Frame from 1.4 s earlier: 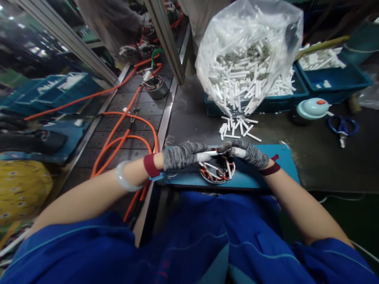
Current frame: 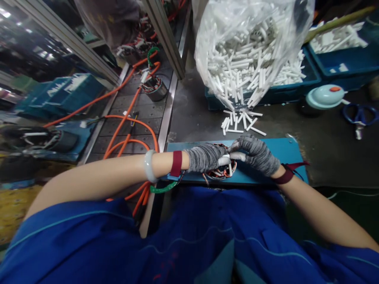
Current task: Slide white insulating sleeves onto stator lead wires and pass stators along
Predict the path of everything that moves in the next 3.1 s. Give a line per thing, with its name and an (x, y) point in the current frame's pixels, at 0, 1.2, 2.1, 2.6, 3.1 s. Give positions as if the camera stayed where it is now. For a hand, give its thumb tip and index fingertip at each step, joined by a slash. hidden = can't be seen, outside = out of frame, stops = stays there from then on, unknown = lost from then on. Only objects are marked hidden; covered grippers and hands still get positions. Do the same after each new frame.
wound stator with orange cable: (221, 162) (207, 157) stops
white insulating sleeve: hidden (231, 150) (219, 159) (229, 155) (230, 155)
white insulating sleeve: (258, 131) (258, 131) (258, 131) (257, 133) (247, 170)
left hand: (230, 159)/(223, 160) (195, 174)/(198, 160) (207, 170)/(211, 158) (210, 169)/(211, 156) (209, 170)/(217, 164)
right hand: (230, 154)/(228, 153) (236, 151)/(231, 147) (224, 154)/(229, 165) (258, 133)/(262, 131) (244, 170)/(241, 166)

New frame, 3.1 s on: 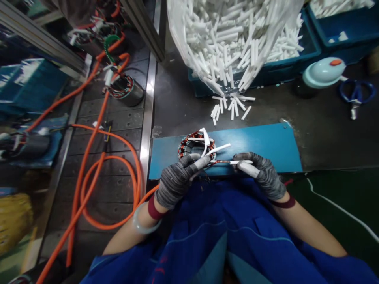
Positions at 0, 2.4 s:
wound stator with orange cable: (197, 152) (63, 222)
left hand: (199, 166)/(208, 158) (133, 186)/(130, 174)
right hand: (237, 163)/(234, 158) (248, 161)/(244, 156)

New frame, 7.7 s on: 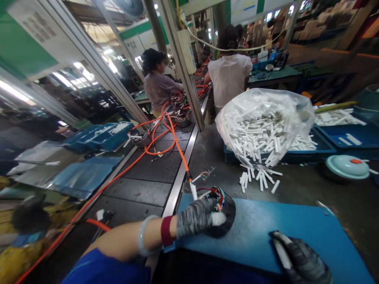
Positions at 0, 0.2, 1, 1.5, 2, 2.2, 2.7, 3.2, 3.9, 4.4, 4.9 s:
wound stator with orange cable: (218, 211) (224, 210) (226, 208) (221, 211) (222, 211) (221, 213) (221, 211) (226, 213) (225, 213) (220, 210) (218, 209)
left hand: (230, 220)/(232, 216) (225, 192)/(230, 179) (200, 192)/(194, 187) (205, 201)/(208, 184) (220, 210)/(216, 204) unknown
right hand: (285, 249)/(273, 233) (263, 233)/(257, 220) (234, 226)/(229, 211) (245, 222)/(236, 205) (229, 211)/(222, 204) (221, 208)/(226, 211) (221, 210)/(225, 211) (238, 212)/(238, 204) (245, 217)/(246, 209) (254, 208)/(249, 204) (236, 209)/(232, 206)

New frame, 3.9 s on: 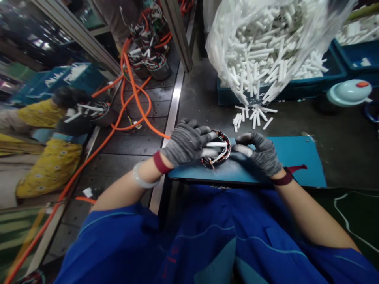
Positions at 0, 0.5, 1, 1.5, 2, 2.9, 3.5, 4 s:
white insulating sleeve: hidden hidden hidden hidden hidden (244, 141) (230, 149) (227, 146)
left hand: (215, 154)/(214, 136) (221, 163)/(212, 132) (229, 164)/(227, 158) (227, 164)/(225, 151) (209, 154)/(208, 148) (216, 156)/(207, 157) (211, 155)/(214, 149) (212, 158)/(213, 150)
right hand: (234, 149)/(236, 144) (243, 141)/(239, 140) (226, 144)/(222, 143) (239, 126)/(230, 123) (239, 124)/(235, 120) (247, 140)/(242, 138) (232, 151)/(227, 147) (232, 144)/(227, 142)

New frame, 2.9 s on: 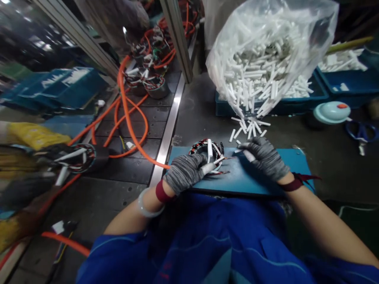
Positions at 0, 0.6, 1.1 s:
white insulating sleeve: (240, 151) (227, 159) (224, 156)
left hand: (212, 165)/(203, 165) (208, 164)/(211, 158) (209, 166)/(210, 159)
right hand: (243, 151)/(238, 148) (228, 161)/(224, 156) (228, 154)/(224, 152)

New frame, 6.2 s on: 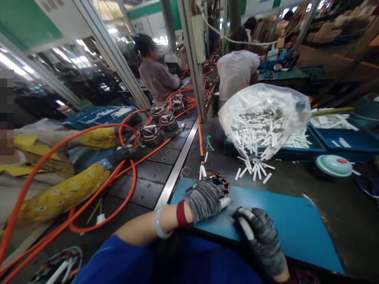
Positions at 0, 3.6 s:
right hand: (243, 218)/(239, 210) (231, 219)/(226, 200)

